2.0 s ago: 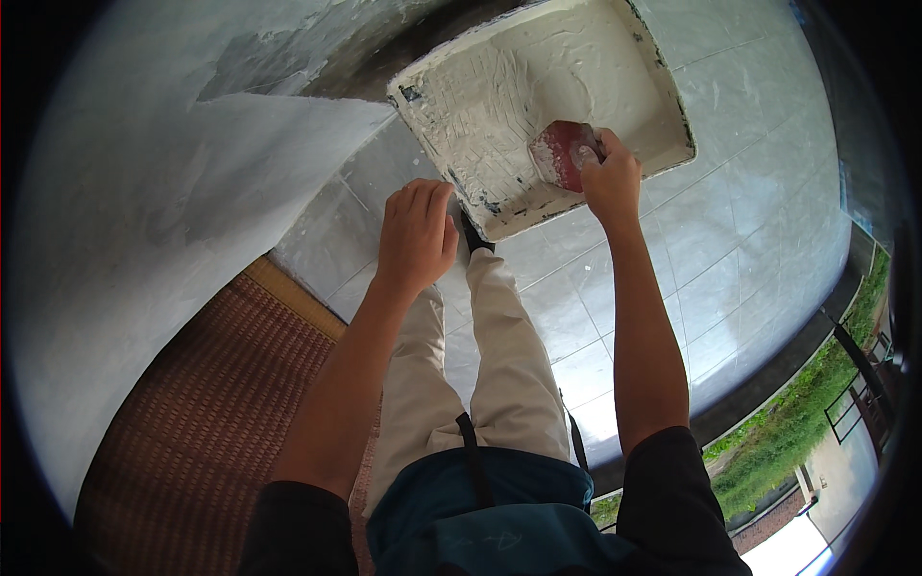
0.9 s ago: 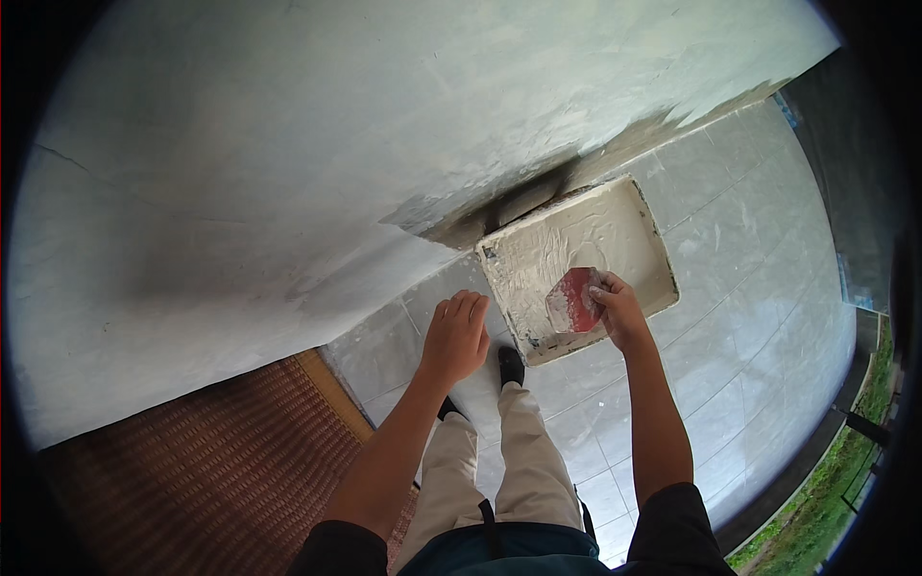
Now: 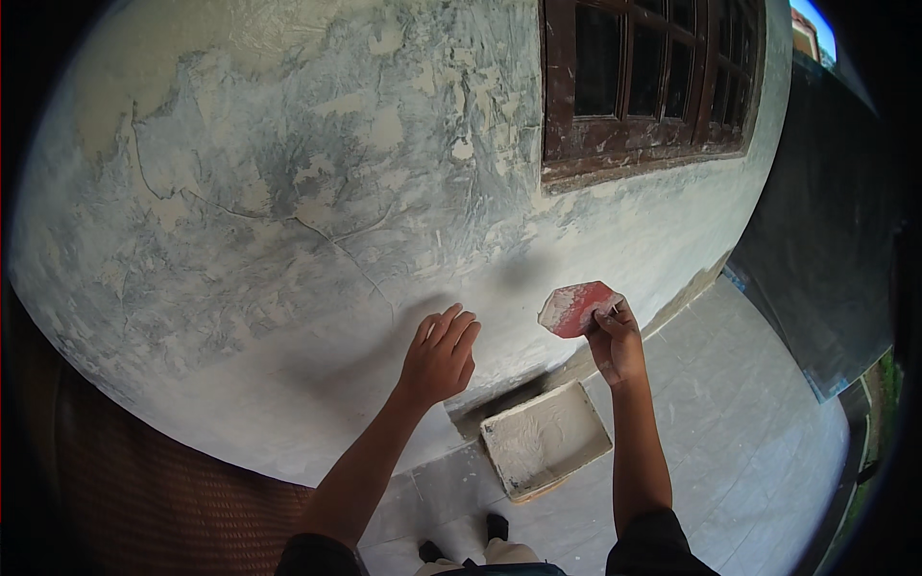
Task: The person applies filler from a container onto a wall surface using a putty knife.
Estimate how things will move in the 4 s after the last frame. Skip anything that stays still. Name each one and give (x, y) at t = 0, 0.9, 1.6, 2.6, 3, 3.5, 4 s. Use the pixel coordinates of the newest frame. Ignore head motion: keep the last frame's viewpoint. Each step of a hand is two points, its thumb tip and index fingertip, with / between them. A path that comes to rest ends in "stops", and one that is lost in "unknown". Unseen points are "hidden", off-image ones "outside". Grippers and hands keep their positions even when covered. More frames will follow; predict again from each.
red putty knife: (576, 310) (382, 3) (219, 63) (249, 118) (263, 141) (216, 29) (247, 33)
left hand: (464, 353)/(474, 329) (207, 189)/(199, 148) (180, 210)/(164, 172) (191, 216)/(174, 191) (194, 210)/(186, 187) (193, 195)/(176, 175) (189, 199)/(173, 183)
right hand: (597, 316)/(598, 294) (415, 25)/outside (266, 97)/(236, 62) (255, 173)/(231, 137) (269, 202)/(248, 164) (258, 0)/outside outside

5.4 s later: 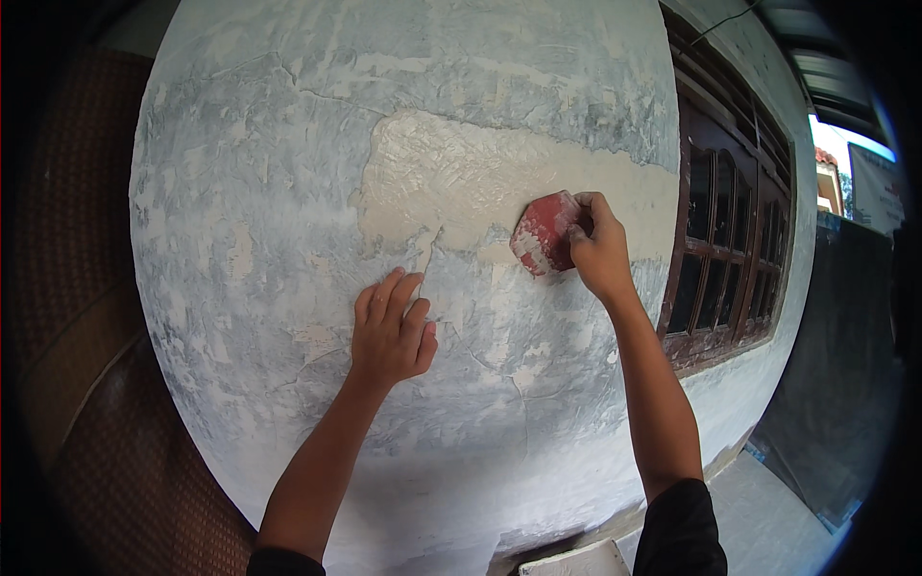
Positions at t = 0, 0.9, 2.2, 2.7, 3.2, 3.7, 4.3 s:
red putty knife: (547, 233) (575, 251) (536, 198) (527, 207) (531, 204) (541, 195) (541, 191)
right hand: (576, 230)/(571, 207) (593, 255)/(597, 233) (560, 193)/(548, 169) (554, 194)/(538, 170) (554, 193)/(535, 174) (556, 186)/(543, 165) (557, 185)/(545, 163)

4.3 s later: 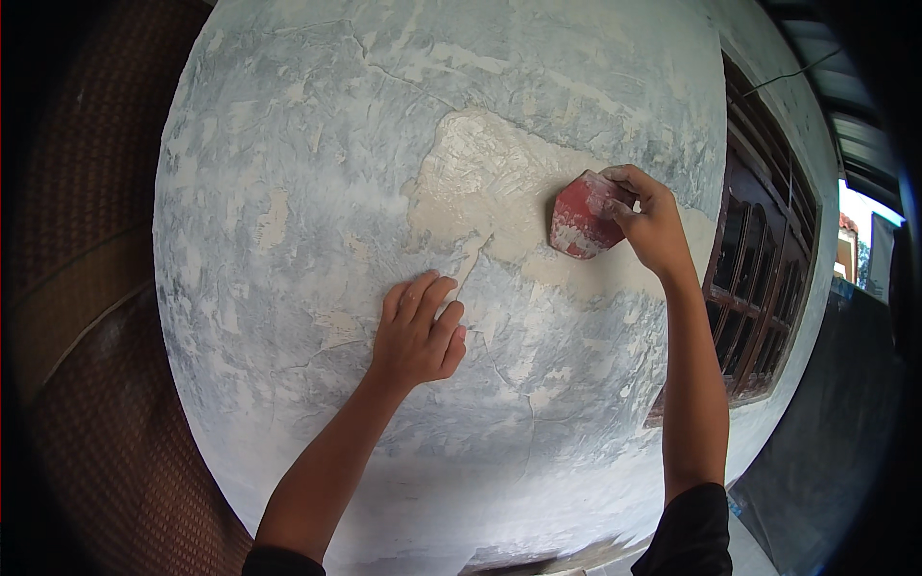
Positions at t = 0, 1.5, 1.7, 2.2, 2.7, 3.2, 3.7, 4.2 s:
red putty knife: (588, 215) (616, 253) (592, 261) (589, 283) (607, 283) (637, 280) (581, 327) (580, 382)
left hand: (453, 327)/(454, 307) (452, 328)/(456, 305) (450, 328)/(454, 304) (450, 328)/(456, 305) (450, 328)/(456, 304) (449, 327)/(455, 305) (447, 326)/(451, 304) (474, 381)/(486, 365)
right hand: (605, 211)/(596, 187) (633, 254)/(636, 236) (622, 265)/(625, 245) (618, 285)/(623, 267) (625, 286)/(631, 268) (652, 292)/(660, 282) (598, 349)/(608, 337) (597, 403)/(607, 391)

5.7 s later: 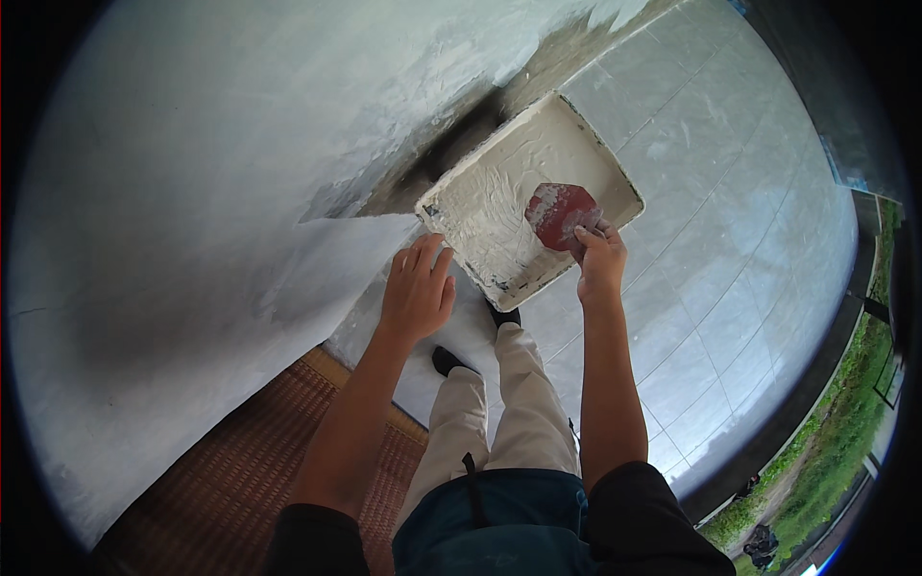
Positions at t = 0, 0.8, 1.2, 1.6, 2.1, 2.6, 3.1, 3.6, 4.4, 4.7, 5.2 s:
red putty knife: (562, 216) (545, 196) (548, 221) (540, 244) (508, 181) hidden hidden hidden hidden hidden hidden
left hand: (449, 282)/(449, 254) (464, 283)/(462, 250) (466, 288)/(464, 257) (455, 293)/(455, 265) (351, 241)/(352, 206) unknown
right hand: (579, 226)/(584, 215) (560, 199)/(561, 183) (564, 223)/(563, 207) (559, 240)/(555, 226) (539, 198)/(540, 171) unknown

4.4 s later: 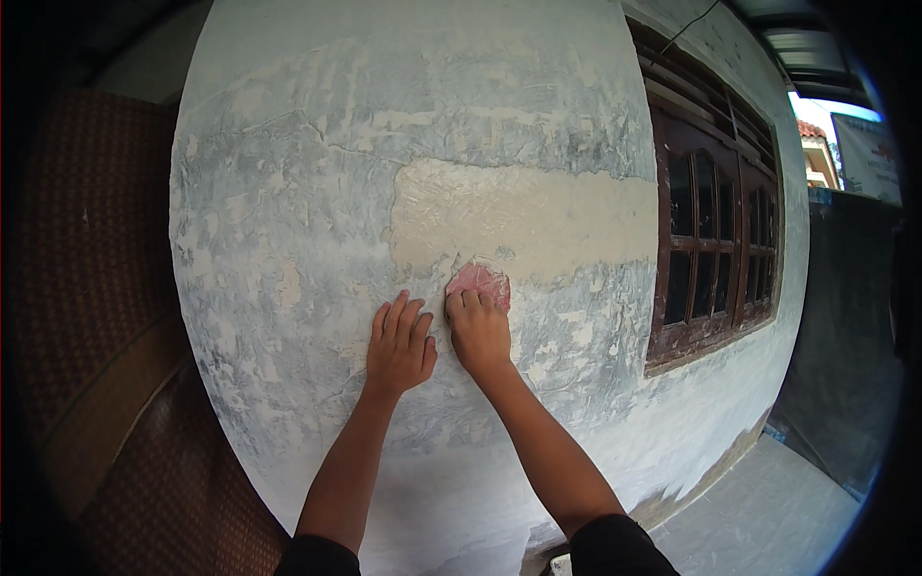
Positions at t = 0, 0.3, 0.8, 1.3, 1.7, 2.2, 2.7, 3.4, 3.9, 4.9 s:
red putty knife: (478, 289) (475, 296) (522, 304) (525, 233) (527, 233) (513, 244) (543, 242) (544, 243) (554, 244) (537, 248)
right hand: (455, 316)/(456, 308) (452, 325)/(450, 314) (528, 323)/(534, 310) (538, 224)/(535, 213) (538, 227)/(539, 219) (536, 232)/(538, 223) (557, 236)/(557, 225) (559, 235)/(558, 227) (568, 237)/(565, 228) (558, 241)/(557, 235)

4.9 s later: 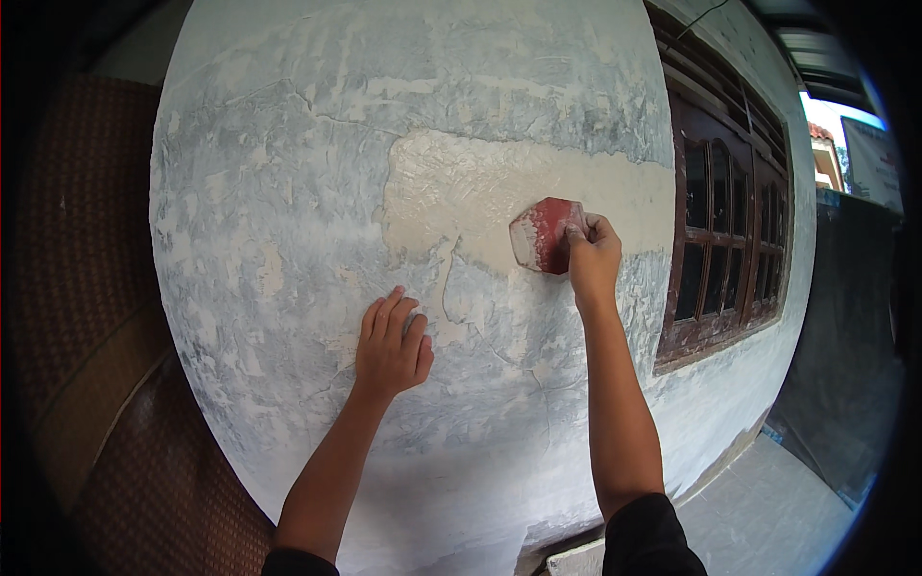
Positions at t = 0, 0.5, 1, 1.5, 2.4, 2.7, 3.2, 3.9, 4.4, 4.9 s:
red putty knife: (546, 235) (538, 247) (554, 233) (586, 230) (523, 232) (547, 211) (550, 226) (554, 198) (537, 188) (500, 196)
right hand: (569, 228)/(568, 222) (570, 238)/(569, 230) (577, 222)/(574, 214) (599, 221)/(598, 215) (551, 221)/(548, 213) (580, 196)/(577, 189) (578, 212)/(575, 205) (571, 185)/(567, 179) (557, 172)/(553, 166) (528, 176)/(525, 168)

